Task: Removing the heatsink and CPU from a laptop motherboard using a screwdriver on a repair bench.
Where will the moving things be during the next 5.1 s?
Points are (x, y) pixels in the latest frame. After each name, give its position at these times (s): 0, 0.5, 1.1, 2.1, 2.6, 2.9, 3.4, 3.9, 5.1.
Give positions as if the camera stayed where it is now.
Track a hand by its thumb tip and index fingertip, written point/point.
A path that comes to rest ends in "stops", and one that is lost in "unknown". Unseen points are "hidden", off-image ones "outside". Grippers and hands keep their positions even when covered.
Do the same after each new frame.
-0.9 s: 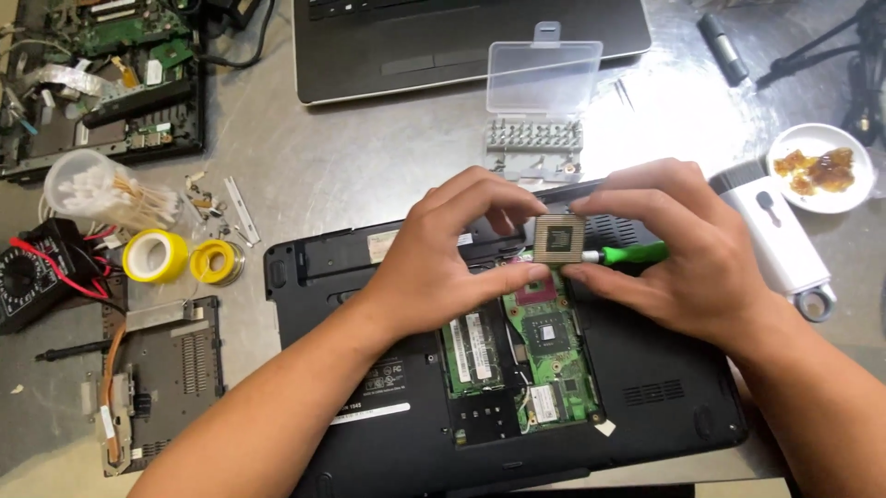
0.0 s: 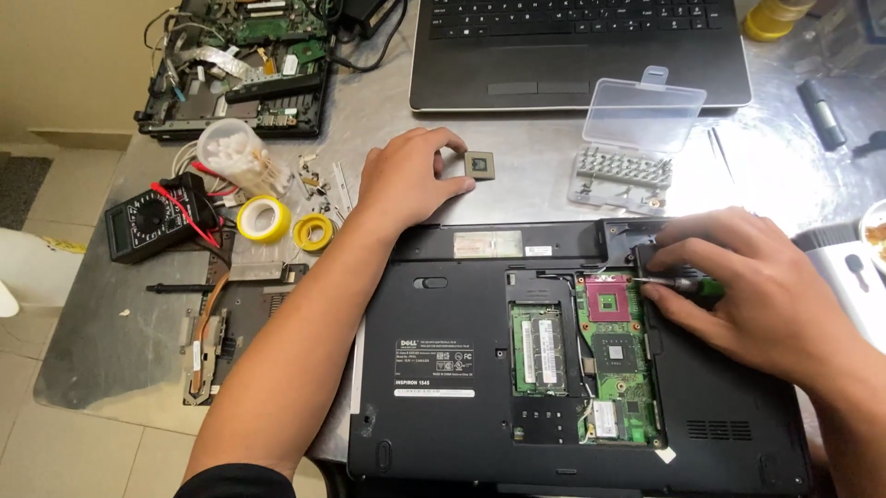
green-handled screwdriver: (691, 284) (718, 274) (686, 289) (686, 261) (714, 261) (735, 249) (769, 230) (730, 239) (700, 240)
left hand: (470, 184)/(462, 156) (473, 185)/(463, 148) (594, 327)/(580, 296) (595, 330)/(559, 313) (577, 285)/(557, 270) (569, 283)/(549, 267) (567, 281)/(553, 267) (568, 284)/(552, 271) (571, 289)/(553, 274)
right hand: (652, 291)/(657, 271) (670, 272)/(669, 254) (646, 298)/(611, 288) (703, 246)/(717, 225) (725, 229)/(730, 226) unknown

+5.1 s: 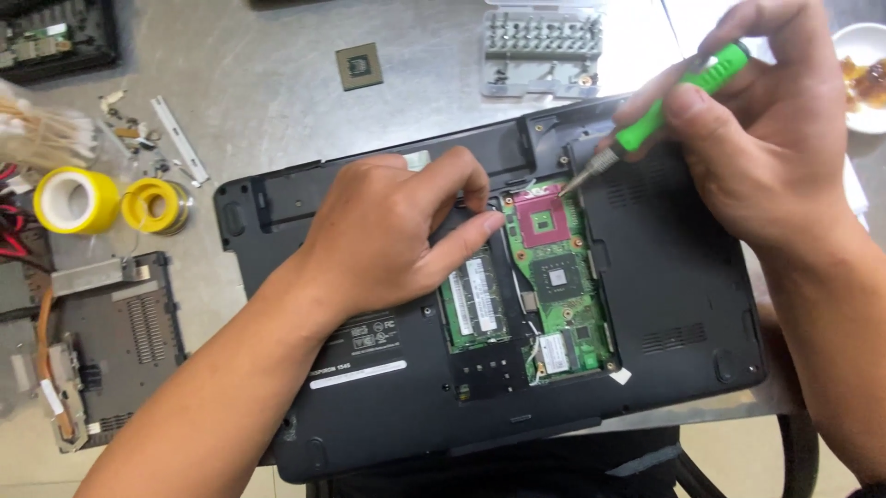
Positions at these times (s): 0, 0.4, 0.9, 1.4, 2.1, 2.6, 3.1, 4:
green-handled screwdriver: (645, 127) (625, 138) (623, 142) (612, 160) (614, 163) (617, 180) (632, 168) outside
right hand: (670, 92)/(716, 53) (650, 107)/(703, 76) (648, 112)/(707, 82) (623, 148)/(685, 102) (632, 144)/(688, 101) (635, 160)/(683, 116) (653, 154)/(712, 104) outside

